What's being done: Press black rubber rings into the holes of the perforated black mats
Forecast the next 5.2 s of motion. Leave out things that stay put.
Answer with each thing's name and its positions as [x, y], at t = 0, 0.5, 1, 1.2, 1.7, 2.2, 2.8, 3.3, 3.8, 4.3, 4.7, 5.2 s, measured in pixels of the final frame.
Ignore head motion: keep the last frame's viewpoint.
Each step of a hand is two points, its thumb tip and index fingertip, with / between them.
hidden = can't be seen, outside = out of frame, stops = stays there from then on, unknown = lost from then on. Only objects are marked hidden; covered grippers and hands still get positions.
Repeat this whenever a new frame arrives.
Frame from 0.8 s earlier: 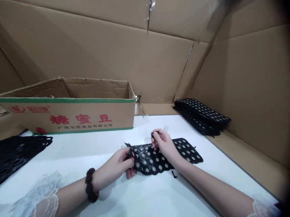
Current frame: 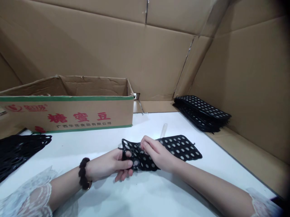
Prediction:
perforated black rubber mat: [164, 151] [162, 150] [165, 150] [164, 149] [167, 153] [166, 153] [167, 154] [168, 155] [169, 153] [169, 153] [170, 155] [171, 156]
left hand: [135, 161]/[132, 173] [136, 161]/[132, 172] [136, 162]/[131, 176] [134, 157]/[129, 169] [136, 160]/[131, 171] [137, 159]/[133, 166] [134, 164]/[136, 165] [140, 163]/[136, 170] [137, 160]/[134, 165] [133, 159]/[132, 165] [133, 157]/[132, 164] [136, 161]/[134, 168]
right hand: [144, 144]/[144, 152] [136, 161]/[141, 164] [139, 154]/[141, 157] [140, 162]/[132, 156] [136, 151]/[135, 158] [137, 158]/[138, 161] [142, 142]/[142, 151] [145, 139]/[145, 148] [143, 143]/[144, 149] [139, 158]/[133, 156] [139, 156]/[135, 158] [141, 149]/[138, 153]

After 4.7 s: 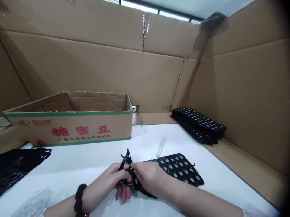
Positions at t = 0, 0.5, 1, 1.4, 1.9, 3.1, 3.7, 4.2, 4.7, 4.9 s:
perforated black rubber mat: [167, 169] [168, 170] [165, 172] [157, 177] [156, 178] [159, 176] [157, 178] [157, 177] [160, 174] [159, 174]
handful of black rubber rings: hidden hidden hidden [145, 157] [146, 159] hidden [148, 153] [156, 140] hidden hidden
left hand: [131, 172]/[129, 179] [133, 176]/[131, 183] [135, 172]/[132, 180] [130, 167]/[128, 175] [128, 170]/[128, 171] [129, 175]/[131, 178] [135, 168]/[133, 174] [134, 169]/[134, 169] [132, 166]/[132, 168] [131, 165]/[130, 168]
right hand: [136, 171]/[132, 172] [138, 163]/[135, 167] [137, 160]/[138, 167] [143, 150]/[146, 156] [143, 149]/[146, 158] [139, 168]/[129, 162] [141, 150]/[142, 158] [155, 138]/[158, 145] [139, 162]/[136, 165] [136, 164]/[131, 165]

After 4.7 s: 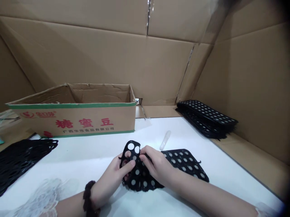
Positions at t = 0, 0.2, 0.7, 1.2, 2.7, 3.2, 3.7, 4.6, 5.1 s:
left hand: [137, 159]/[136, 161] [135, 158]/[134, 161] [136, 161]/[133, 163] [138, 163]/[137, 164] [128, 159]/[127, 155] [133, 159]/[133, 156] [135, 160]/[134, 158] [138, 170]/[137, 161] [133, 156]/[134, 160]
right hand: [143, 156]/[140, 158] [140, 157]/[135, 157] [142, 158]/[134, 153] [141, 158]/[134, 159] [137, 164]/[134, 154] [139, 163]/[137, 164] [137, 166]/[138, 168] [145, 147]/[143, 149] [142, 167]/[135, 162]

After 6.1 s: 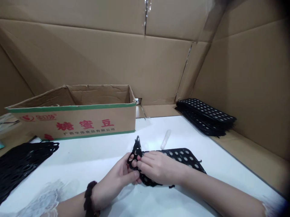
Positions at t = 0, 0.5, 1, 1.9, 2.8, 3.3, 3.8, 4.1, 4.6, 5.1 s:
perforated black rubber mat: [164, 166] [160, 168] [160, 167] [160, 166] [159, 165] [160, 167] [158, 168] [159, 169] [159, 170] [156, 169]
handful of black rubber rings: hidden [158, 139] hidden hidden hidden hidden hidden hidden hidden [150, 142]
left hand: [141, 170]/[140, 162] [139, 171]/[138, 160] [136, 161]/[131, 170] [136, 162]/[132, 173] [133, 161]/[129, 173] [133, 161]/[130, 175] [133, 161]/[130, 172] [133, 162]/[131, 170] [133, 165]/[133, 168] [128, 146]/[132, 150]
right hand: [142, 170]/[137, 169] [156, 139]/[152, 145] [147, 154]/[140, 153] [141, 159]/[134, 153] [140, 162]/[135, 157] [139, 162]/[133, 157] [139, 159]/[133, 156] [139, 163]/[133, 157] [142, 149]/[139, 154] [151, 138]/[152, 146]

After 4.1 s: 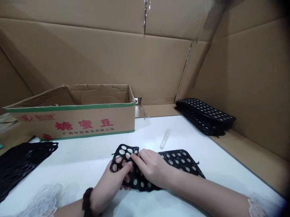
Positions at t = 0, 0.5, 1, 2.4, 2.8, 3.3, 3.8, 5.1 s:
perforated black rubber mat: [159, 168] [159, 170] [156, 169] [155, 178] [156, 177] [155, 179] [155, 176] [151, 174]
handful of black rubber rings: hidden hidden [149, 142] hidden hidden hidden [141, 148] hidden
left hand: [133, 161]/[130, 170] [133, 164]/[133, 168] [128, 145]/[132, 149] [136, 161]/[131, 169] [136, 161]/[135, 166] [138, 163]/[136, 167] [134, 164]/[133, 165] [128, 152]/[131, 154]
right hand: [138, 162]/[132, 156] [141, 149]/[138, 154] [151, 138]/[151, 146] [138, 158]/[140, 164] [139, 161]/[136, 160] [141, 163]/[136, 160] [145, 144]/[141, 150] [138, 143]/[134, 134]

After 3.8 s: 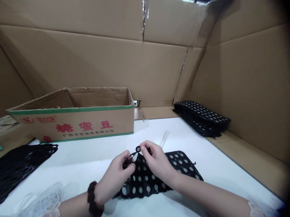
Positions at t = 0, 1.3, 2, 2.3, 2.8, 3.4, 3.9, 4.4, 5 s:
perforated black rubber mat: [153, 176] [149, 174] [153, 176] [152, 175] [155, 178] [156, 183] [159, 185] stops
left hand: [132, 165]/[131, 166] [127, 153]/[129, 155] [133, 160]/[134, 159] [127, 151]/[129, 153] [129, 159]/[133, 152] [125, 151]/[129, 150] [131, 161]/[134, 156] [137, 161]/[136, 158] [128, 155]/[128, 156]
right hand: [143, 145]/[140, 150] [136, 144]/[132, 135] [137, 162]/[136, 163] [136, 161]/[141, 162] [136, 161]/[138, 165] [135, 168]/[140, 168] [135, 163]/[133, 164] [136, 161]/[135, 170] [137, 153]/[136, 160]

